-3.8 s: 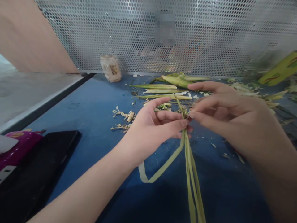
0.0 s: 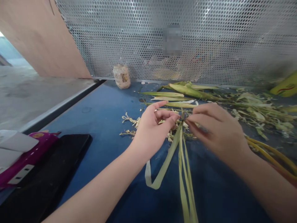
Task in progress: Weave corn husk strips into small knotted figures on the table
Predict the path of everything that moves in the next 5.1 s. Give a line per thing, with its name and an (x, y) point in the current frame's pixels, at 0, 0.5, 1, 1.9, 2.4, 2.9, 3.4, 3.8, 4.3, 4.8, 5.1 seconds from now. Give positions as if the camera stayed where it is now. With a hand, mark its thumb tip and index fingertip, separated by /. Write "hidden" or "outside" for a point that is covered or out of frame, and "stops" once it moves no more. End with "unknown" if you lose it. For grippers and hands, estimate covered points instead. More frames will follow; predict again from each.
pale green knotted corn husk strips: (181, 126) (186, 127) (178, 123) (181, 141) (194, 126) (191, 119) (187, 127) (183, 130) (187, 137) (189, 130) (190, 128)
left hand: (178, 116)/(169, 102) (185, 119)/(178, 107) (176, 113)/(168, 106) (202, 142)/(177, 116) (210, 150)/(189, 111) (187, 115)/(170, 96) (199, 131)/(176, 100) (190, 121)/(168, 96) (194, 135)/(183, 97) (195, 129)/(169, 104) (198, 136)/(170, 108)
right hand: (188, 122)/(187, 124) (191, 124)/(189, 127) (188, 121)/(188, 124) (186, 127)/(176, 123) (198, 115)/(184, 112) (189, 119)/(176, 125) (186, 126)/(182, 131) (182, 131)/(186, 138) (182, 135)/(182, 140) (185, 131)/(179, 134) (190, 129)/(182, 125)

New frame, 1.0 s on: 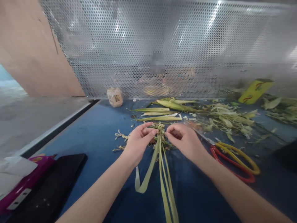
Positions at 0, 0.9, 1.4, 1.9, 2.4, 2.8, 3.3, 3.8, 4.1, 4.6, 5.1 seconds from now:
pale green knotted corn husk strips: (160, 136) (161, 151) (169, 138) (166, 133) (165, 140) (162, 142) (165, 147) (166, 142) (167, 140) (165, 145) (160, 139)
left hand: (157, 129)/(153, 123) (171, 150)/(158, 131) (174, 155)/(165, 127) (160, 131)/(151, 117) (169, 142)/(156, 119) (163, 135)/(149, 117) (167, 145)/(158, 118) (167, 141)/(150, 123) (169, 146)/(153, 125) (169, 141)/(160, 127) (161, 137)/(149, 122)
right hand: (167, 134)/(168, 136) (165, 140)/(158, 137) (173, 129)/(162, 128) (165, 134)/(158, 138) (165, 139)/(164, 142) (162, 143)/(166, 148) (161, 146)/(164, 150) (162, 143)/(160, 145) (165, 141)/(162, 138) (161, 152)/(159, 148) (161, 144)/(158, 140)

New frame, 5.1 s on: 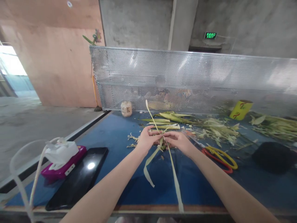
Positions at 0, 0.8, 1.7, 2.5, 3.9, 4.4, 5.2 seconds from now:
left hand: (164, 134)/(155, 126) (166, 134)/(159, 130) (162, 132)/(157, 129) (164, 135)/(158, 129) (166, 137)/(160, 128) (163, 133)/(161, 130) (167, 136)/(164, 131)
right hand: (164, 138)/(162, 137) (164, 140)/(163, 137) (167, 138)/(164, 130) (167, 132)/(168, 135) (167, 134)/(171, 134) (165, 136)/(168, 133) (167, 133)/(171, 135)

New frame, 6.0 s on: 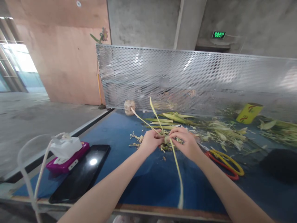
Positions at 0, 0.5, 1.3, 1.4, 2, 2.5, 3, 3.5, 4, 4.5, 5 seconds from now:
left hand: (168, 142)/(165, 141) (169, 149)/(169, 137) (171, 149)/(168, 134) (170, 148)/(167, 133) (168, 146)/(165, 131) (170, 136)/(162, 129) (167, 135)/(158, 126) (168, 136)/(161, 125) (167, 136)/(160, 126) (171, 136)/(161, 126) (171, 139)/(162, 126)
right hand: (171, 138)/(169, 140) (168, 141)/(169, 146) (171, 132)/(171, 144) (171, 132)/(169, 143) (172, 138)/(172, 144) (170, 137)/(174, 146) (179, 132)/(177, 137) (170, 138)/(170, 138) (172, 138)/(171, 140) (172, 138)/(172, 140) (170, 141)/(171, 142)

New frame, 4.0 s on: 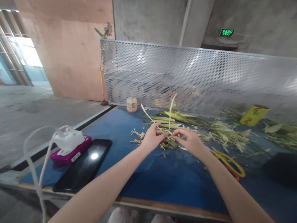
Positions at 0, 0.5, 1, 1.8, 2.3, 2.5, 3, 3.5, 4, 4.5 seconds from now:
left hand: (168, 134)/(162, 124) (173, 134)/(162, 123) (172, 136)/(163, 124) (175, 141)/(167, 125) (174, 142)/(167, 126) (174, 139)/(167, 127) (173, 139)/(167, 129) (170, 134)/(169, 130) (173, 137)/(167, 130) (173, 140)/(166, 131)

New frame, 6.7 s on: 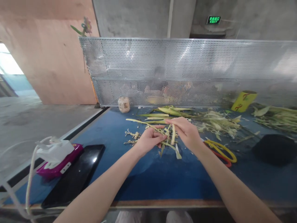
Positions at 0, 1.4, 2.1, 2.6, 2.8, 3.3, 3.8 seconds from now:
pale green knotted corn husk strips: (168, 136) (163, 137) (157, 131) (157, 127) (153, 127) (148, 126) (153, 126)
left hand: (169, 136)/(166, 128) (166, 132)/(163, 127) (158, 125)/(154, 119) (156, 124)/(152, 119) (152, 123)/(148, 120) (146, 120)/(144, 118) (149, 119)/(146, 117)
right hand: (174, 125)/(164, 120) (172, 130)/(162, 125) (156, 143)/(163, 144) (159, 142)/(164, 150) (156, 147)/(162, 158) (161, 151)/(168, 161) (165, 146)/(169, 157)

